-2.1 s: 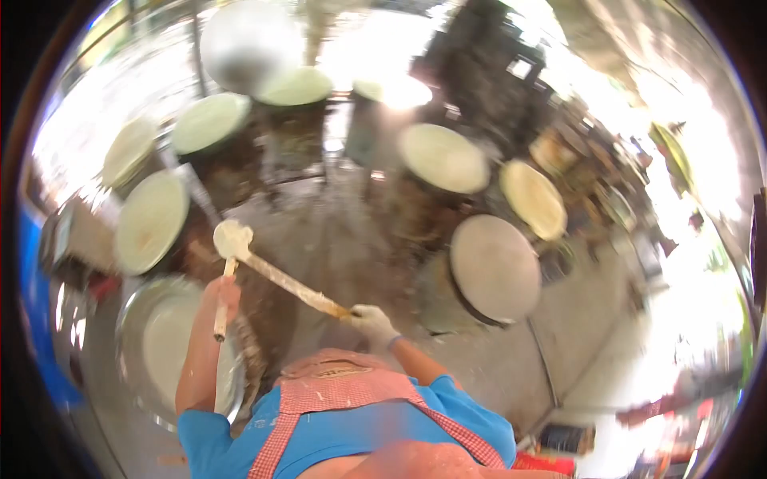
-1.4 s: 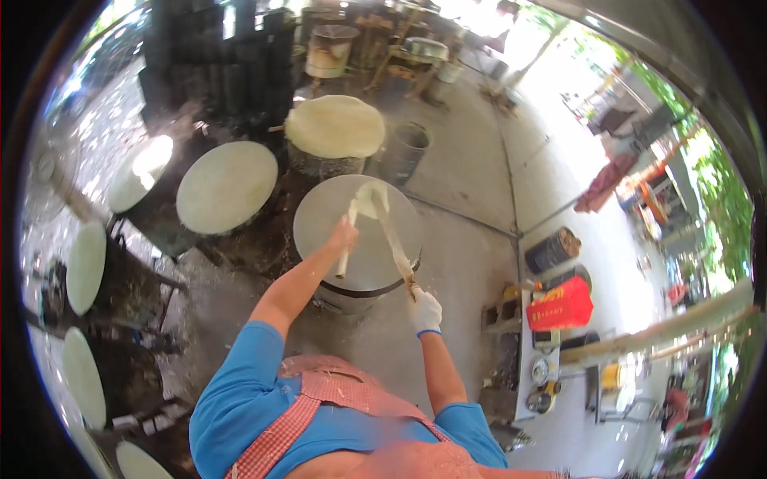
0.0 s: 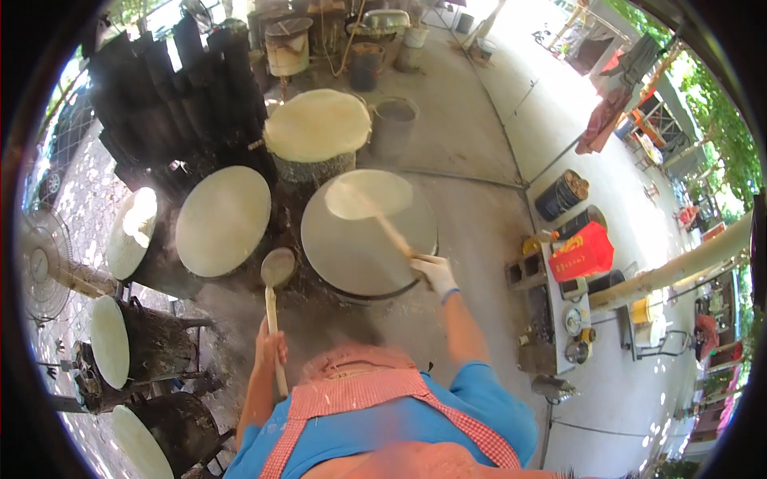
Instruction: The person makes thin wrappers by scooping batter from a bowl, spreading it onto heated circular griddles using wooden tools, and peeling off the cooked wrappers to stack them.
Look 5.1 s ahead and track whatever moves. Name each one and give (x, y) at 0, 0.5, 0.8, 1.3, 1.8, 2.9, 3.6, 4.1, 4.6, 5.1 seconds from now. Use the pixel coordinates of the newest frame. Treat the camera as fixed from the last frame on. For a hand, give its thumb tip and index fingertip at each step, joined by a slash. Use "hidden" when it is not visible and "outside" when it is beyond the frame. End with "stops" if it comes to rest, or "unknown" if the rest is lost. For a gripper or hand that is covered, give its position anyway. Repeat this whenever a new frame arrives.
ladle with pale wooden handle: (272, 309) (287, 328) (285, 341) (288, 354) (290, 371) (270, 398) (296, 398) (310, 381) (318, 369) (286, 373)
long flat wooden spreader: (387, 228) (389, 209) (396, 189) (358, 214) (359, 236) (380, 313) (375, 312) (429, 268) (421, 196) (414, 261)
left hand: (280, 335)/(268, 312) (299, 350)/(288, 337) (302, 362)/(289, 350) (307, 374)/(294, 366) (309, 389)/(298, 383) (269, 419)/(278, 401) (296, 417)/(303, 404) (308, 398)/(316, 391) (318, 390)/(324, 382) (284, 387)/(286, 395)
right hand: (409, 259)/(406, 257) (419, 226)/(417, 228) (419, 231)/(419, 233) (403, 221)/(398, 221) (406, 227)/(399, 227) (392, 345)/(398, 343) (395, 333)/(399, 328) (437, 299)/(438, 299) (437, 224)/(437, 227) (419, 290)/(416, 290)

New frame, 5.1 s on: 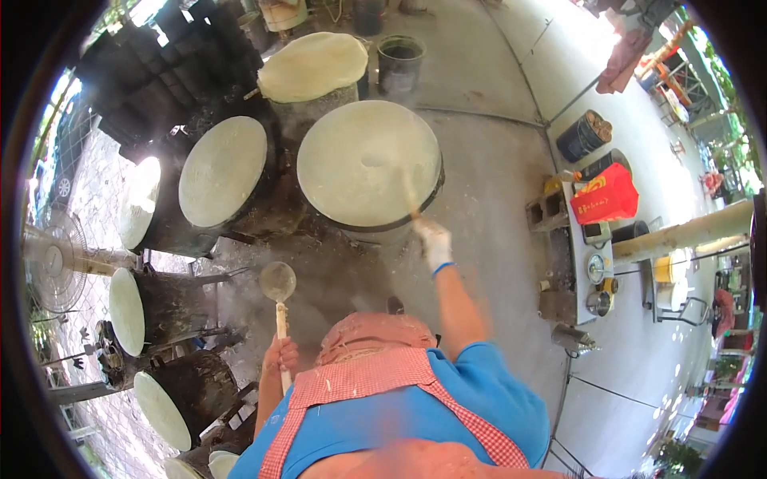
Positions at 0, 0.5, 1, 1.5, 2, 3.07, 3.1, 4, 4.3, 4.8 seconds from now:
ladle with pale wooden handle: (282, 321) (269, 311) (320, 220) (279, 269) (218, 310) (129, 244) (130, 245) (120, 311) (149, 343) (237, 407)
long flat wooden spreader: (411, 194) (400, 189) (421, 233) (335, 233) (215, 202) (144, 230) (142, 232) (138, 244) (123, 222) (177, 417)
left hand: (280, 335)/(282, 344) (265, 340)/(269, 334) (333, 226)/(324, 217) (278, 271)/(280, 274) (222, 309)/(223, 314) (132, 240)/(131, 243) (132, 240)/(131, 243) (122, 313)/(123, 311) (150, 341)/(150, 341) (236, 404)/(237, 404)
right hand: (418, 225)/(415, 225) (424, 215)/(429, 213) (430, 260)/(433, 255) (364, 279)/(370, 261) (251, 217)/(259, 211) (156, 236)/(156, 231) (154, 237)/(154, 234) (147, 237)/(152, 232) (138, 217)/(136, 213) (168, 384)/(166, 383)

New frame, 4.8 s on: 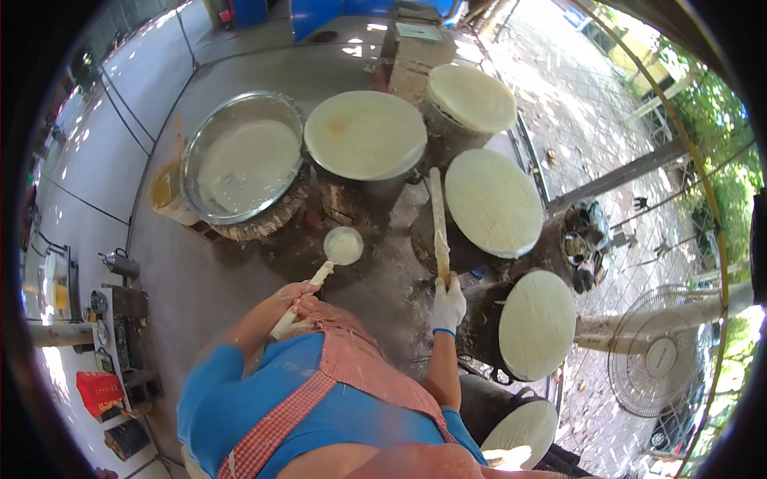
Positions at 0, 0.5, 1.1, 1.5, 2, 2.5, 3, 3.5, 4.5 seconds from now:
ladle with pale wooden handle: (315, 281) (245, 256) (255, 240) (287, 221) (286, 209) (221, 197) (224, 185) (230, 171) (174, 146)
long flat wooden spreader: (439, 228) (305, 177) (431, 38) (533, 77) (511, 106) (285, 129) (248, 145) (247, 154) (262, 161)
thin round wrapper: (364, 134) (364, 134) (398, 65) (464, 72) (467, 91) stops
left hand: (316, 286)/(313, 287) (246, 259)/(249, 258) (250, 249)/(253, 248) (280, 231)/(288, 222) (279, 215)/(288, 207) (224, 198)/(224, 201) (226, 183)/(226, 185) (232, 170)/(235, 172) (172, 148)/(170, 154)
right hand: (442, 281)/(454, 274) (347, 197)/(354, 180) (432, 36)/(436, 39) (505, 91)/(506, 95) (497, 126)/(504, 133) (308, 128)/(319, 124) (260, 151)/(273, 151) (260, 158)/(271, 157) (279, 175)/(289, 170)

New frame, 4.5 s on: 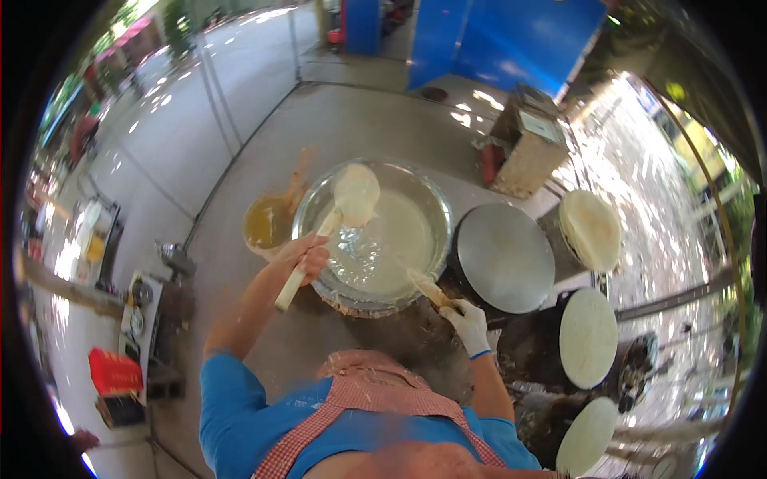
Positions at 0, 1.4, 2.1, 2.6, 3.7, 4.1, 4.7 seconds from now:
ladle with pale wooden handle: (324, 232) (513, 210) (422, 260) (405, 276) (396, 306) (382, 316) (362, 328)
long flat wooden spreader: (422, 283) (533, 277) (538, 275) (513, 252) (514, 251) (506, 242) (507, 279)
left hand: (319, 233)/(318, 242) (503, 224)/(511, 202) (400, 277)/(414, 254) (401, 297)/(397, 270) (405, 335)/(390, 314) (393, 344)/(377, 321) (371, 355)/(355, 333)
right hand: (443, 310)/(449, 302) (523, 315)/(527, 316) (531, 299)/(529, 297) (521, 287)/(519, 284) (536, 277)/(530, 273) (529, 264)/(523, 261) (534, 292)/(527, 291)

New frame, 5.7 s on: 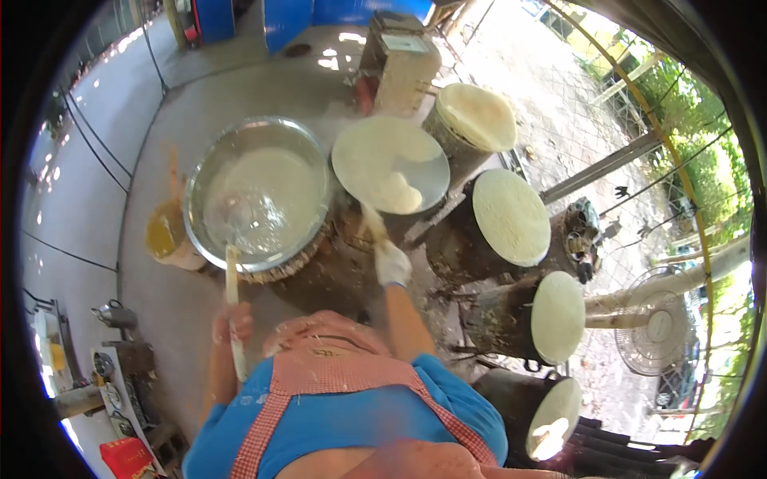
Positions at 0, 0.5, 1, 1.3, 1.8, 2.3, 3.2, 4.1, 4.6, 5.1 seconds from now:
ladle with pale wooden handle: (232, 281) (258, 282) (303, 261) (307, 265) (283, 263) (282, 248) (336, 205) (468, 338) (509, 349) (507, 333)
long flat wooden spreader: (373, 223) (421, 200) (437, 186) (444, 176) (453, 178) (433, 182) (406, 215) (512, 450) (500, 432) (515, 414)
left hand: (232, 305)/(232, 316) (254, 310)/(251, 322) (292, 277)/(286, 292) (303, 282)/(298, 292) (282, 272)/(278, 282) (276, 255)/(269, 263) (338, 203)/(341, 215) (462, 332)/(471, 344) (506, 345)/(511, 354) (505, 330)/(507, 328)
right hand: (380, 244)/(384, 247) (426, 234)/(427, 235) (437, 209)/(437, 213) (445, 200)/(446, 201) (441, 213)/(438, 213) (438, 202)/(439, 205) (414, 250)/(421, 239) (488, 458)/(481, 460) (466, 453)/(460, 459) (487, 430)/(482, 436)

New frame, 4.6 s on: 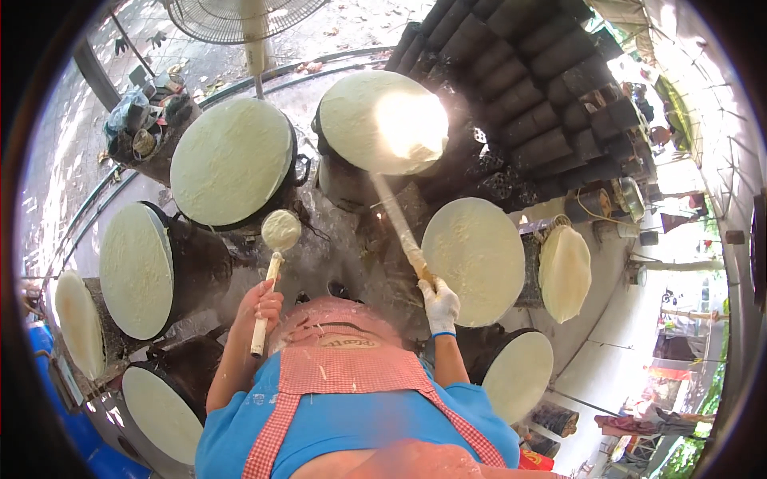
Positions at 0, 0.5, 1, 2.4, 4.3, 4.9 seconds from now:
ladle with pale wooden handle: (271, 278) (252, 283) (246, 287) (278, 275) (207, 425) (206, 419)
long flat wooden spreader: (399, 225) (371, 214) (322, 139) (314, 68) (45, 262) (82, 239)
thin round wrapper: (383, 122) (383, 122) (383, 122) (376, 99) (63, 341) (69, 335)
left hand: (267, 281)/(276, 276) (249, 283)/(245, 293) (246, 289)/(238, 308) (279, 282)/(272, 296) (217, 428)/(209, 426) (219, 430)/(215, 430)
right hand: (426, 282)/(435, 279) (391, 267)/(403, 263) (358, 190)/(372, 165) (391, 50)/(391, 48) (64, 288)/(66, 288) (99, 255)/(104, 256)

